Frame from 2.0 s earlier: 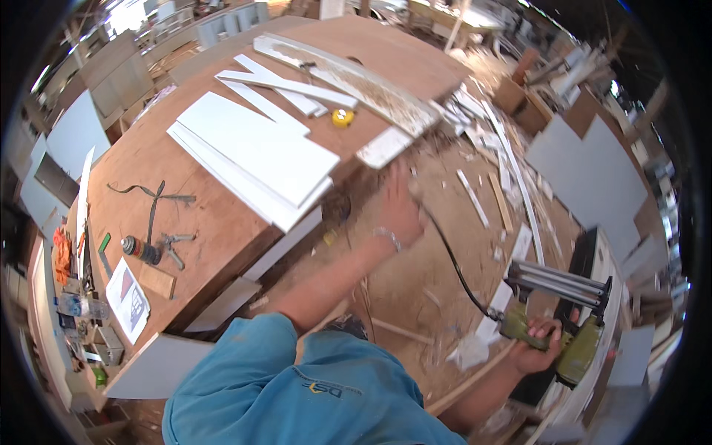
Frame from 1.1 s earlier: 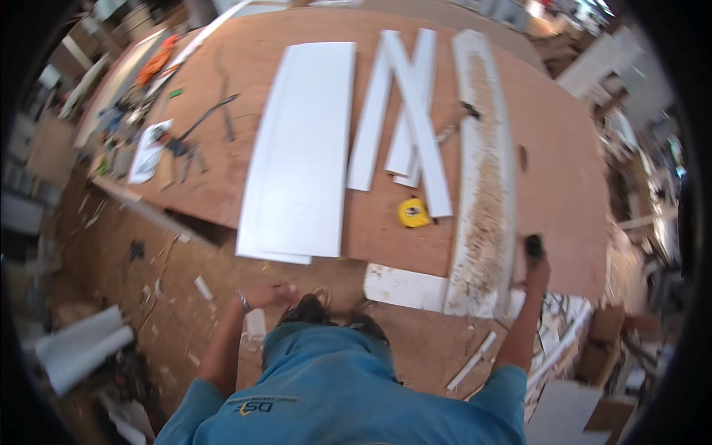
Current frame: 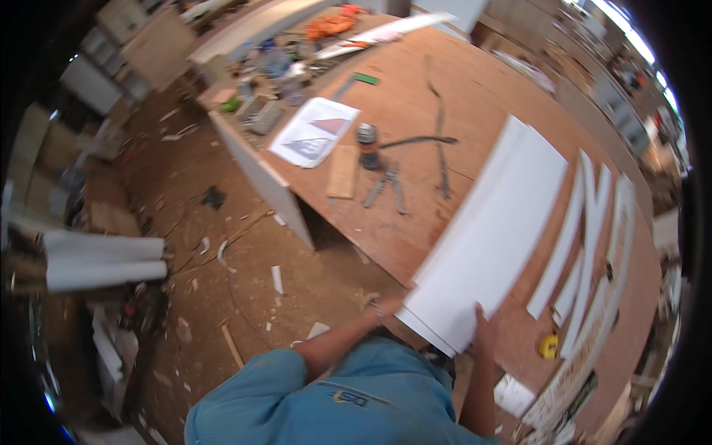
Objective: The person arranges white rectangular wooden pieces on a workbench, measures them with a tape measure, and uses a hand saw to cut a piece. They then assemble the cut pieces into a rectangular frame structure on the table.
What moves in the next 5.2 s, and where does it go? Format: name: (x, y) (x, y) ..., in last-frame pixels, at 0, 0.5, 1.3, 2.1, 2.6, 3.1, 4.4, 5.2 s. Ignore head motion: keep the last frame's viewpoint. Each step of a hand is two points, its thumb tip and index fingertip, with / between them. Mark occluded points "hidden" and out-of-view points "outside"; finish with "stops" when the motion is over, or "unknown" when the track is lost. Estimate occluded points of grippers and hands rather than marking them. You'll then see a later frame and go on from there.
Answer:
wide white panel: (497, 234) (471, 223) (485, 235) (489, 219) (495, 184) (434, 77) stops
wide white panel: (463, 217) (442, 202) (450, 217) (458, 196) (443, 251) (482, 192) (503, 191) (522, 253)
wide white panel: (454, 217) (432, 196) (467, 173) stops
left hand: (414, 283)/(419, 292) (362, 248)/(356, 254) (386, 280)/(359, 281) (415, 232)/(405, 241) (428, 225)/(410, 234) (419, 221)/(410, 239) (447, 250)/(429, 245) (498, 258)/(494, 257)
right hand: (479, 307)/(493, 304) (459, 288)/(455, 290) (472, 300)/(469, 306) (468, 277)/(480, 279) (511, 223)/(515, 239) (453, 140)/(451, 146) (496, 256)/(493, 267) (538, 365)/(546, 379)

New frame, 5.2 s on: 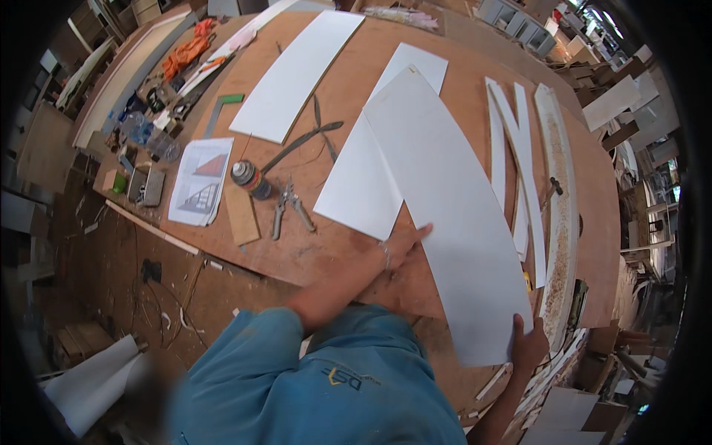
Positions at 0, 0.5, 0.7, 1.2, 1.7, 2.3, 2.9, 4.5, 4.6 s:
green pneumatic nail gun: (577, 304) (577, 304) (577, 304) (577, 304) (579, 302) (588, 296) (601, 293) stops
wide white panel: (456, 211) (410, 191) (382, 152) (383, 134) stops
wide white panel: (367, 156) (367, 156) (384, 141) hidden hidden hidden hidden hidden hidden
long worn white board with crosspiece: (560, 211) (560, 211) (560, 211) (560, 211) (534, 255) (529, 242) (530, 253) (569, 258) (569, 257)
hammer with wooden handle: (551, 195) (551, 195) (551, 195) (551, 195) (551, 195) (551, 195) (551, 195) (528, 217) (537, 218)
left hand: (432, 231)/(427, 227) (404, 203)/(383, 181) (375, 257)/(368, 243) (476, 334)/(483, 325) (514, 336)/(521, 316) (521, 324)/(520, 304) (527, 329)/(525, 309) (515, 210)/(510, 211) (521, 210)/(518, 216)
right hand: (517, 316)/(531, 322) (439, 268)/(436, 269) (419, 270)/(414, 262) (514, 365)/(516, 360) (567, 315)/(572, 315) (578, 304)/(581, 303) (550, 333)/(541, 332) (576, 364)/(579, 340) (578, 362)/(579, 340)

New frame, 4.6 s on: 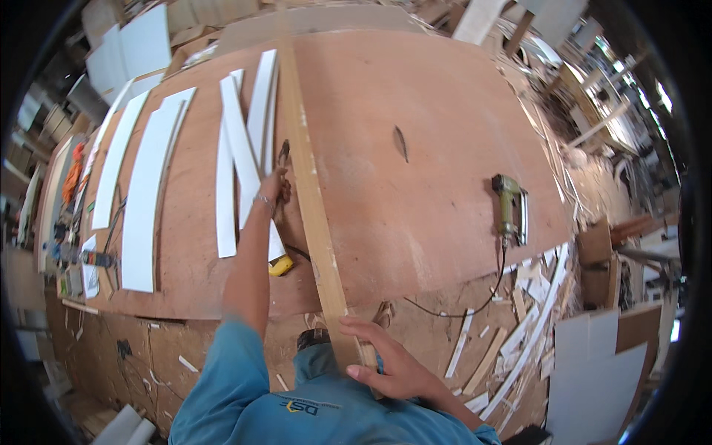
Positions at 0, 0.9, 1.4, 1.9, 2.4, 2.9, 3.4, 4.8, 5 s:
long worn white board with crosspiece: (308, 200) (303, 220) (298, 222) (301, 205) (303, 188) (304, 184) (351, 184) (359, 177) (359, 177)
hammer with wooden handle: (280, 176) (407, 295) (380, 271) (332, 131) (312, 121) (336, 125) (510, 221) (479, 199) (479, 199)
yellow tape measure: (280, 265) (280, 265) (280, 265) (280, 265) (280, 265) (280, 265) (280, 265) (435, 241) (468, 198)
left hand: (286, 175)/(286, 182) (301, 248)/(316, 248) (309, 274)/(312, 269) (305, 258)/(290, 242) (331, 259)/(294, 230) (324, 244)/(296, 226) (402, 231)/(385, 213) (407, 236)/(404, 235) (386, 193)/(375, 192)
right hand: (354, 370)/(345, 328) (391, 265)/(383, 276) (366, 231)/(355, 244) (327, 123)/(322, 130) (311, 111)/(307, 118) (329, 124)/(327, 131) (502, 242)/(509, 222) (438, 252)/(426, 227) (466, 209)/(459, 190)

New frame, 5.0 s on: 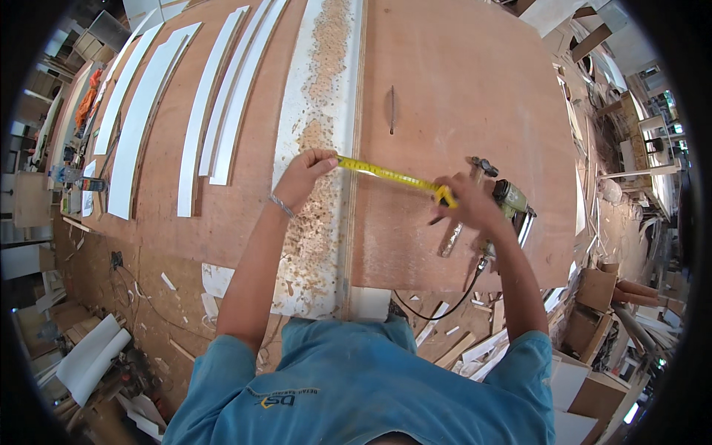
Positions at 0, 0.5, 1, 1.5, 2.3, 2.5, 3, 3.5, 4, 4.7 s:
long worn white board with crosspiece: (319, 139) (318, 153) (318, 161) (317, 162) (316, 160) (315, 159) (316, 163) stops
yellow tape measure: (445, 197) (465, 129) (460, 127) stops
left hand: (337, 166)/(332, 160) (302, 177)/(267, 172) (301, 177)/(268, 172) (299, 180)/(267, 171) (300, 179)/(268, 170) (299, 179)/(267, 168) (301, 179)/(269, 168) (301, 179)/(269, 168) (302, 179)/(272, 167) (300, 178)/(276, 172)
right hand: (437, 210)/(438, 183) (462, 138)/(460, 119) (458, 134)/(455, 115) stops

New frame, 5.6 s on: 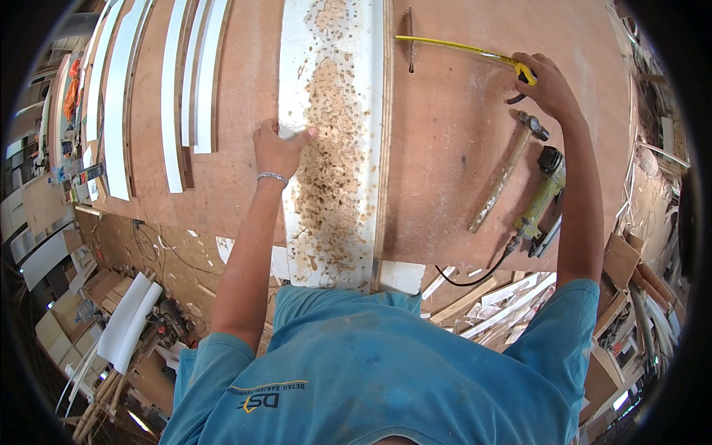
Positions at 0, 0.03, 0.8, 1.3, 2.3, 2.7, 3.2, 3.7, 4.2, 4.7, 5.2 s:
long worn white board with crosspiece: (334, 113) (334, 114) (335, 115) (335, 116) (336, 117) (336, 119) (338, 120) (339, 117) (339, 98) (343, 104) (347, 120)
hammer with wooden handle: (504, 171) (504, 171) (504, 171) (504, 171) (504, 171) (504, 171) (504, 171) (504, 171) (504, 171) (513, 168) (426, 234)
yellow tape measure: (525, 73) (525, 74) (527, 73) (526, 74) (527, 74) (527, 74) (528, 74) (529, 68) (187, 147) (216, 155) (216, 155)
left hand: (310, 131)/(280, 126) (310, 131)/(280, 126) (311, 132)/(277, 126) (312, 132)/(278, 126) (315, 131)/(275, 123) (315, 131)/(278, 123) (315, 131)/(276, 123) (313, 134)/(275, 123) (319, 131)/(275, 115) (326, 129)/(282, 107) (328, 127)/(284, 103)
right hand: (522, 81)/(517, 55) (522, 81)/(516, 55) (523, 80)/(518, 55) (521, 82)/(516, 56) (521, 82)/(517, 56) (521, 82)/(517, 56) (522, 82)/(519, 56) (516, 73)/(516, 40) (203, 174)/(187, 143) (508, 163)/(526, 172) (413, 260)/(423, 255)

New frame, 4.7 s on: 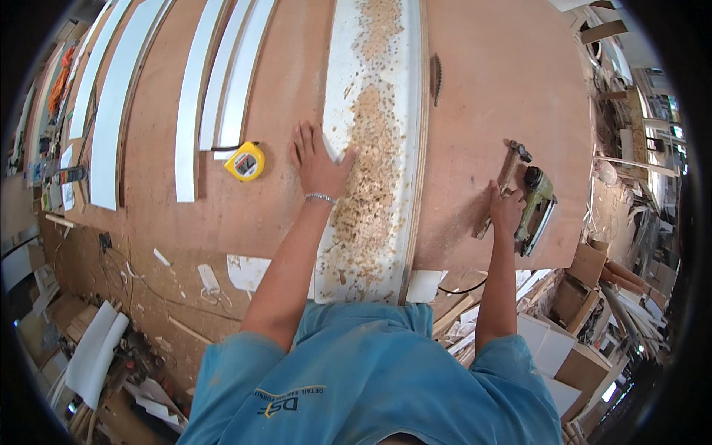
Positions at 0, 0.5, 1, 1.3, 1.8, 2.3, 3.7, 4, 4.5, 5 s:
green pneumatic nail gun: (535, 208) (535, 208) (535, 208) (535, 208) (535, 208) (535, 208) (535, 208) (535, 208) (535, 208) (545, 196)
long worn white board with crosspiece: (373, 128) (375, 143) (378, 142) (378, 142) (379, 144) (379, 128) (380, 98) (378, 94) (373, 89) (351, 108)
hammer with wooden handle: (500, 187) (429, 250) (409, 260) (415, 267) (398, 247) (420, 139) (425, 29) (420, 32) (283, 74) (283, 74)
left hand: (355, 149)/(312, 124) (357, 148)/(315, 120) (358, 147)/(315, 120) (359, 146)/(317, 119) (361, 147)/(318, 119) (359, 146)/(317, 119) (359, 152)/(317, 123) (360, 151)/(318, 124) (353, 152)/(316, 124) (331, 143)/(297, 119)
right hand: (500, 182)/(514, 188) (430, 269)/(436, 264) (394, 276)/(405, 273) (400, 273)/(410, 273) (397, 273)/(408, 272) (410, 147)/(416, 155) (417, 26)/(426, 38) (418, 40)/(427, 47) (403, 131)/(403, 127) (515, 217)/(532, 208)

